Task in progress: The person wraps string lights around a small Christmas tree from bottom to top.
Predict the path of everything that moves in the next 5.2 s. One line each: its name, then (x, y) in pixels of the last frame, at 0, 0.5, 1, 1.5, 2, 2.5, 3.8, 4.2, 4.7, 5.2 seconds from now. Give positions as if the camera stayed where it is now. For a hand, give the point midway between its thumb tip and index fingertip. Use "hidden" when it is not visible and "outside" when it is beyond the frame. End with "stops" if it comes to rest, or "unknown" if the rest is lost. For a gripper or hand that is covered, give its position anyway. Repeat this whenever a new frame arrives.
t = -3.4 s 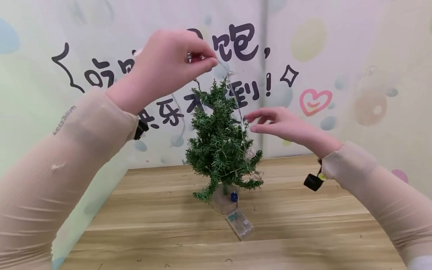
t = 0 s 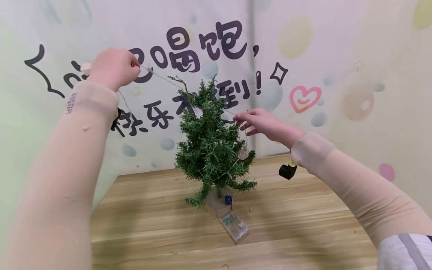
string lights with white woven balls: (196, 96) (193, 102) (182, 113) (185, 119) (180, 122) (170, 128) (145, 174) (157, 179) (178, 181) (184, 154)
left hand: (135, 69) (129, 80) (111, 90) (97, 98) (96, 108) (76, 122) (120, 182) (144, 186) (160, 189) (154, 171)
right hand: (234, 118) (234, 120) (226, 122) (230, 128) (232, 126) (238, 112) (161, 184) (157, 183) (183, 181) (193, 152)

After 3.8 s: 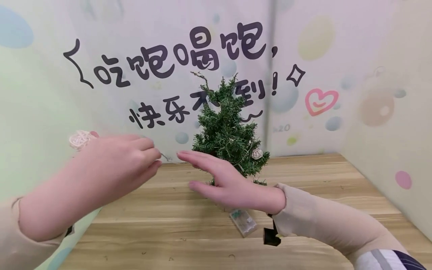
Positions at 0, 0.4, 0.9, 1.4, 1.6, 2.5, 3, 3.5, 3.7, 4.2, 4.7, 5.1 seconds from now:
string lights with white woven balls: (172, 159) (181, 165) (198, 169) (205, 145) (206, 135) (210, 120) (218, 124) (223, 130) (226, 131) (245, 121) (247, 116) hidden
left hand: (151, 164) (170, 170) (182, 175) (178, 158) (171, 142) (167, 122) (183, 123) (194, 126) (204, 119) (232, 93) (230, 74) unknown
right hand: (184, 169) (180, 169) (202, 169) (213, 144) (211, 134) (216, 122) (231, 126) (235, 134) (235, 136) (241, 127) (242, 98) unknown

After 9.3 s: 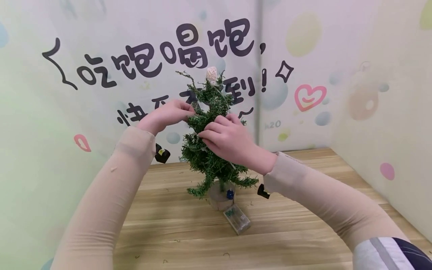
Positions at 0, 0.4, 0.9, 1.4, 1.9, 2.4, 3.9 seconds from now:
string lights with white woven balls: (206, 124) (211, 111) (209, 109) (204, 137) (210, 133) (212, 132) hidden
right hand: (201, 135) (201, 139) (201, 137) (203, 130) (213, 124) (214, 122) unknown

